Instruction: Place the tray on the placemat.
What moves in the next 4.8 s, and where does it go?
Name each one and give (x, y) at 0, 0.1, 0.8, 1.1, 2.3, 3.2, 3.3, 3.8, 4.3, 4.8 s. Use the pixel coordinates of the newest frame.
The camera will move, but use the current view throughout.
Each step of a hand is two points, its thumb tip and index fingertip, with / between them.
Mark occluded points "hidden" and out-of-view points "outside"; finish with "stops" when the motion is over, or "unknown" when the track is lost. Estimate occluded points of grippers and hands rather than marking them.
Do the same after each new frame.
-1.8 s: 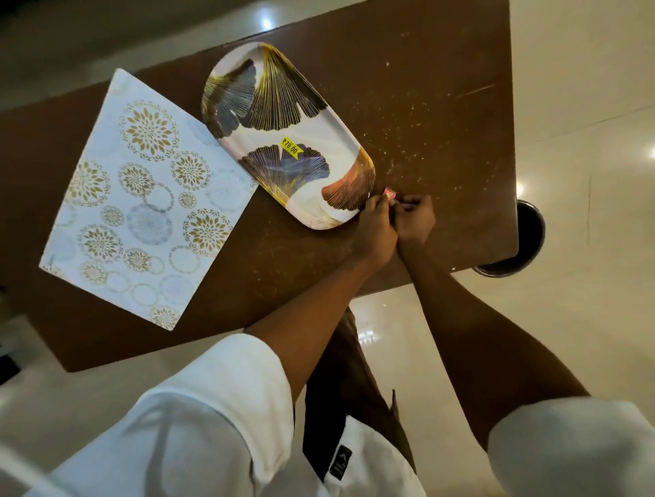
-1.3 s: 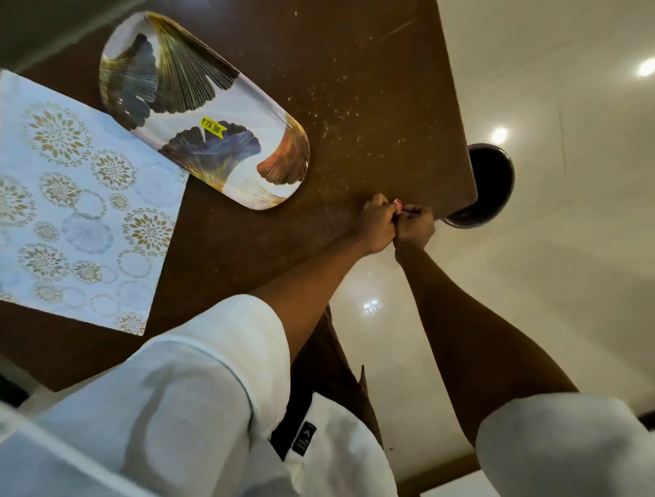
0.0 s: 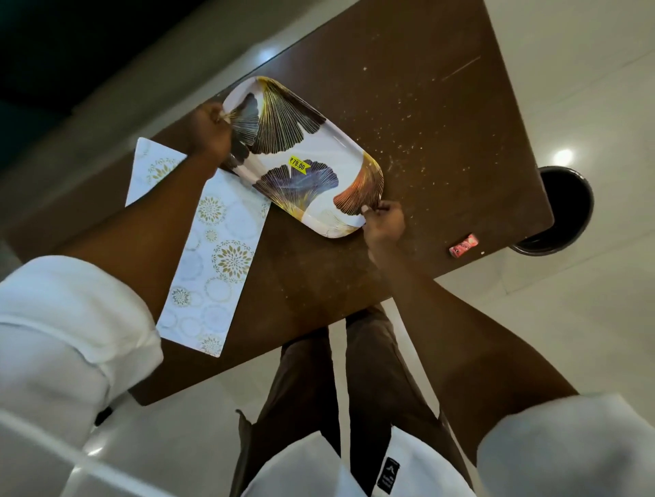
oval tray with leaf pattern: (301, 157) (314, 154) (446, 121) stops
white placemat with gold circles: (202, 251) (202, 251) (202, 251) (202, 251) (178, 249) (253, 219) stops
left hand: (223, 127)/(227, 115) (245, 116)/(255, 108) (401, 55)/(402, 44) (384, 64)/(388, 57) (200, 292)/(151, 308) (244, 270)/(186, 243) stops
right hand: (364, 209)/(378, 205) (376, 210)/(389, 208) (483, 202)/(495, 204) (487, 201)/(496, 206) (212, 246)/(193, 199) (296, 255)/(315, 202) (296, 256)/(317, 203) (296, 254)/(313, 198) stops

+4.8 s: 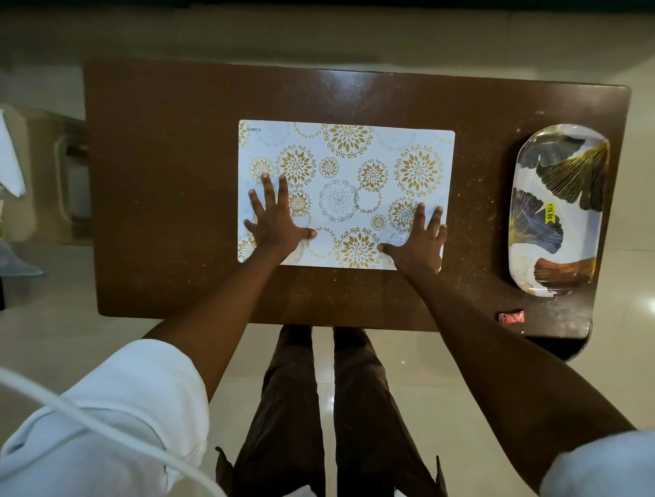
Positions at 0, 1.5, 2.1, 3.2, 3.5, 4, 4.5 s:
oval tray with leaf pattern: (558, 209) (558, 209) (562, 215) (436, 154) (350, 181) (339, 199) (345, 197)
white placemat with gold circles: (345, 196) (346, 220) stops
left hand: (319, 234)/(280, 179) (398, 252)/(405, 242) (561, 155)/(559, 148) (345, 100)/(347, 100) (257, 177)/(258, 177) (256, 193)/(253, 192) (263, 190)/(257, 188)
right hand: (379, 243)/(424, 205) (446, 289)/(449, 284) (550, 298)/(556, 305) (504, 212)/(517, 199) (433, 200)/(439, 184) (420, 212)/(425, 196) (425, 211)/(432, 196)

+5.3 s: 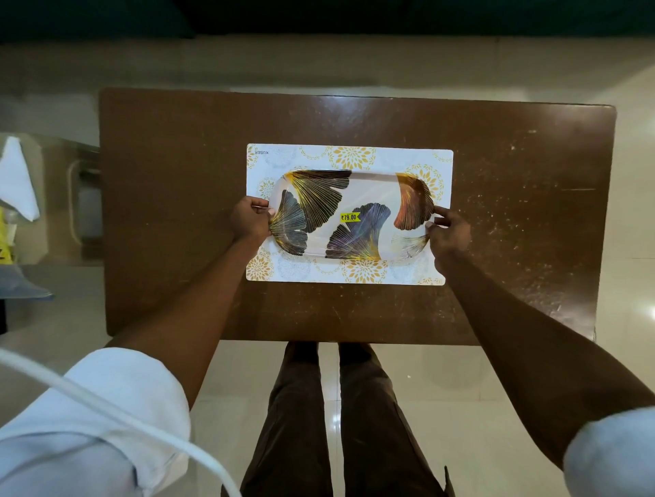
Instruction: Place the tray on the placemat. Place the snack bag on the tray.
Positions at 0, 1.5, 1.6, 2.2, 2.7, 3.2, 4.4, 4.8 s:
oval tray with leaf pattern: (351, 215) hidden hidden hidden (338, 198) stops
clear zip bag with blue seal: (18, 275) (18, 275) (18, 275) (18, 275) (18, 275) (18, 275) outside outside
yellow Zoff snack packet: (5, 241) (5, 241) (5, 241) (5, 241) (5, 241) (5, 241) (5, 241) outside

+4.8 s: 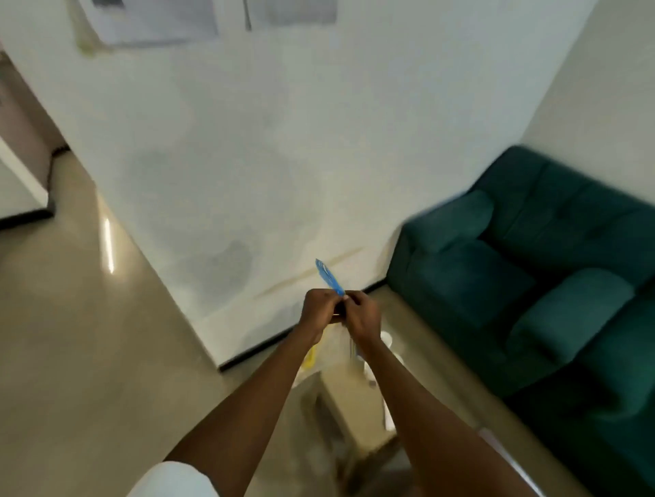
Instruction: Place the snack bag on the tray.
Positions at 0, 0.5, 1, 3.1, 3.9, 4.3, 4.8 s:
clear zip bag with blue seal: (330, 307) (493, 162) outside hidden outside outside outside
yellow Zoff snack packet: (387, 352) (470, 214) outside outside hidden outside outside
yellow Zoff snack packet: (310, 358) (467, 173) outside outside hidden outside outside
left hand: (343, 297)/(348, 297) (547, 71)/(549, 74) unknown
right hand: (349, 295)/(341, 294) (558, 73)/(535, 84) unknown

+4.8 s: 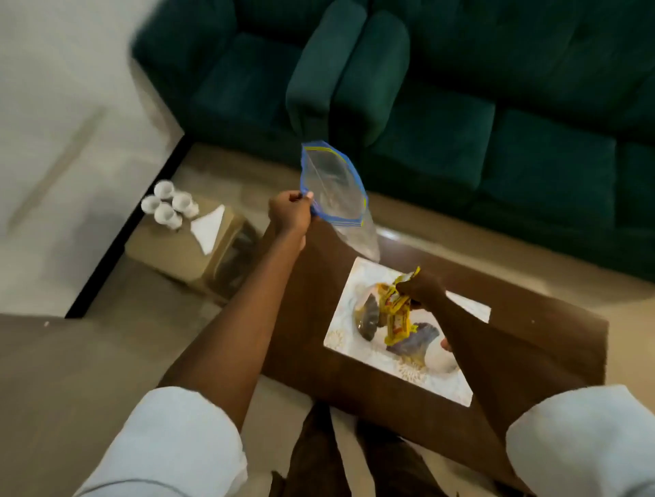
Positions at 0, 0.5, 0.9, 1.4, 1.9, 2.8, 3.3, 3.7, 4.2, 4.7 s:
clear zip bag with blue seal: (341, 200) (296, 286) stops
yellow Zoff snack packet: (399, 322) (388, 329) (374, 330) (387, 327) (383, 328) (387, 327) (387, 327) (387, 327) (389, 327) (384, 331)
yellow Zoff snack packet: (395, 294) (386, 297) (373, 291) (377, 294) (377, 294) (392, 293) stops
left hand: (305, 209)/(306, 210) (275, 324)/(276, 321) (279, 339)/(285, 346) (362, 309)/(362, 308) (365, 330)/(354, 324) (378, 283)/(374, 282) (370, 278)/(369, 276) (370, 285)/(368, 282) (368, 312)/(364, 315) (365, 331)/(357, 330)
right hand: (400, 292)/(405, 297) (381, 296)/(397, 288) (358, 295)/(379, 294) (419, 319)/(424, 324) (394, 330)/(394, 340) (405, 307)/(404, 307) (406, 300)/(410, 297) (409, 302)/(411, 301) (413, 331)/(412, 332) (400, 344)/(402, 342)

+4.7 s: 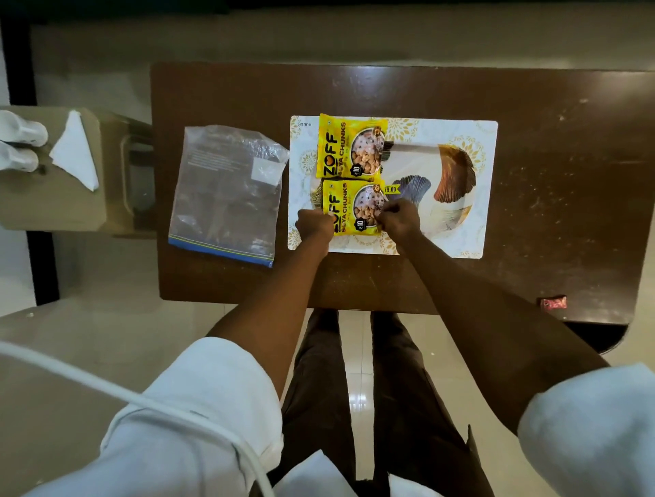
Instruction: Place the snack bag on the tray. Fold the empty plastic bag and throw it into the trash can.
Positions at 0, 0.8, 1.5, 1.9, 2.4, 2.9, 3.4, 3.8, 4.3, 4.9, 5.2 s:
clear zip bag with blue seal: (227, 195) (227, 195) (227, 195) (227, 195) (227, 195) (230, 195) (229, 191) (265, 103) hidden hidden hidden
yellow Zoff snack packet: (353, 207) (350, 200) (349, 199) (347, 199) (349, 194) (349, 194) (349, 194) (349, 194) hidden hidden hidden
left hand: (330, 215)/(322, 217) (320, 206)/(316, 207) (321, 201)/(318, 208) (316, 198)/(309, 206) (217, 179)/(223, 186) (178, 183)/(178, 189) (183, 192)/(185, 198) (164, 107)/(139, 93) unknown
right hand: (379, 215)/(380, 212) (379, 209)/(384, 203) (379, 211)/(384, 205) (380, 202)/(381, 199) (259, 161)/(279, 186) (265, 199)/(276, 207) (278, 183)/(283, 182) (356, 76)/(370, 46) unknown

